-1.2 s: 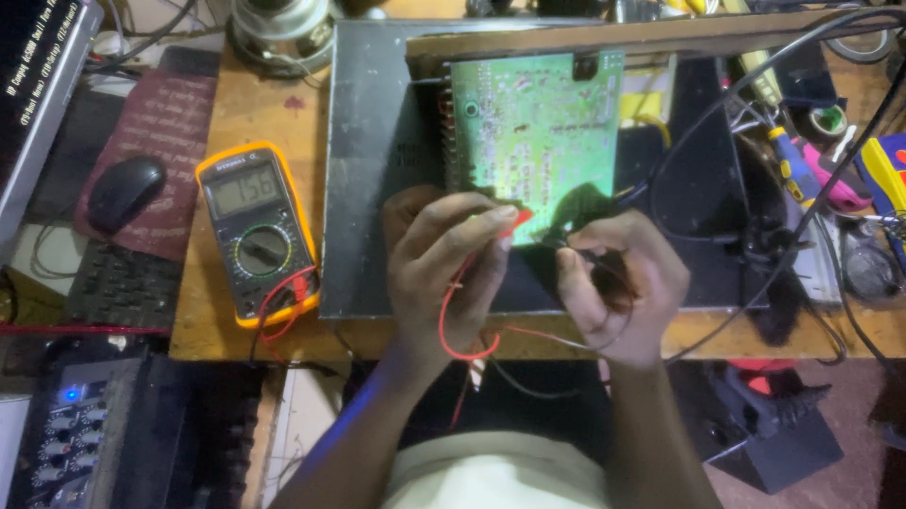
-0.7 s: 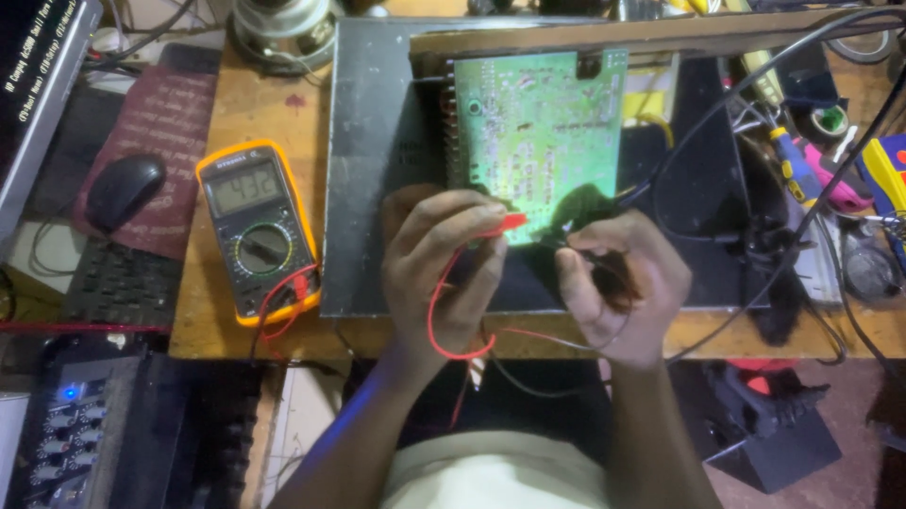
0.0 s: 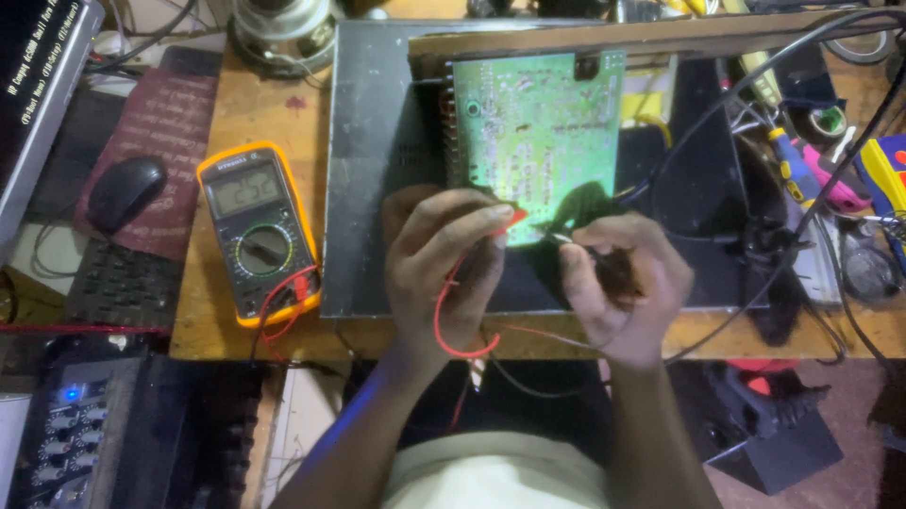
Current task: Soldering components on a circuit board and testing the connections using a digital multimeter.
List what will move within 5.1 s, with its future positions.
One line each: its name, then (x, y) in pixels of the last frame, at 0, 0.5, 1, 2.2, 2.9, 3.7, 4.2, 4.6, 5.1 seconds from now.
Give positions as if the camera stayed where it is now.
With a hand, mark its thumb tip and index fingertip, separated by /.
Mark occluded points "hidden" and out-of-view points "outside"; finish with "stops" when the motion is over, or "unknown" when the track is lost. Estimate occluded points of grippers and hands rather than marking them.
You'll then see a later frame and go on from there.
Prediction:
green circuit board with attached black panel: (538, 120) (538, 120) (538, 120) (538, 120) (529, 127) (577, 135) (586, 111) (526, 146) (507, 159)
red multimeter probe: (508, 222) (523, 221) (532, 221) (463, 282) hidden hidden hidden hidden (489, 264)
left hand: (499, 234)/(512, 217) (506, 232)/(524, 216) (519, 232)/(530, 217) (409, 291)/(440, 238) (478, 190)/(464, 133) (500, 259)/(462, 176) unknown
right hand: (575, 241)/(580, 247) (577, 242)/(580, 248) (585, 240)/(593, 245) (789, 351)/(768, 300) (878, 311)/(851, 272) (896, 72)/outside (855, 99)/outside (839, 126)/(824, 97) (658, 168)/(638, 157)

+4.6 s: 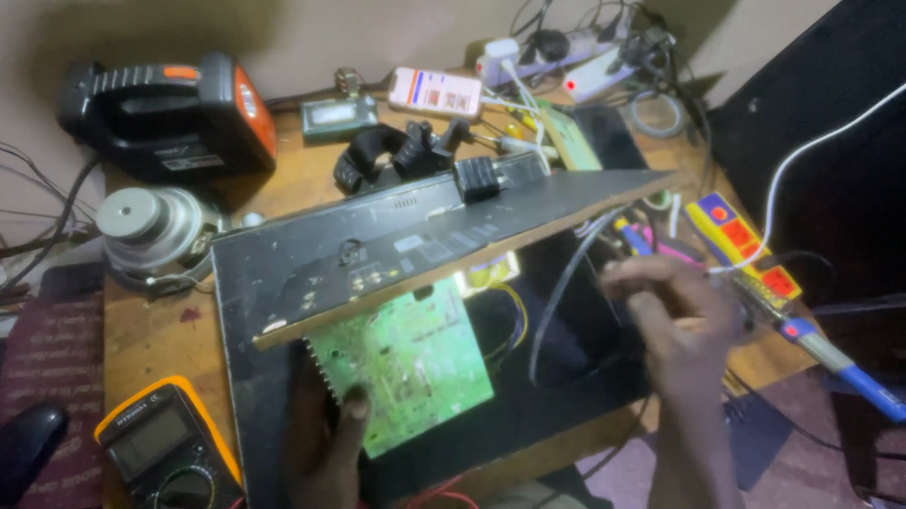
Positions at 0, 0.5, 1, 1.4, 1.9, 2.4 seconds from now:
green circuit board with attached black panel: (413, 318) (402, 328) (381, 306) stops
left hand: (361, 390)/(328, 338) (353, 402)/(330, 362) (319, 374)/(301, 333) (339, 377)/(298, 325) (385, 411)/(305, 339) (384, 420)/(308, 343)
right hand: (634, 294)/(614, 279) (519, 341)/(502, 328) (504, 338)/(499, 297) (541, 336)/(524, 336) (549, 360)/(538, 343) (561, 375)/(546, 378)

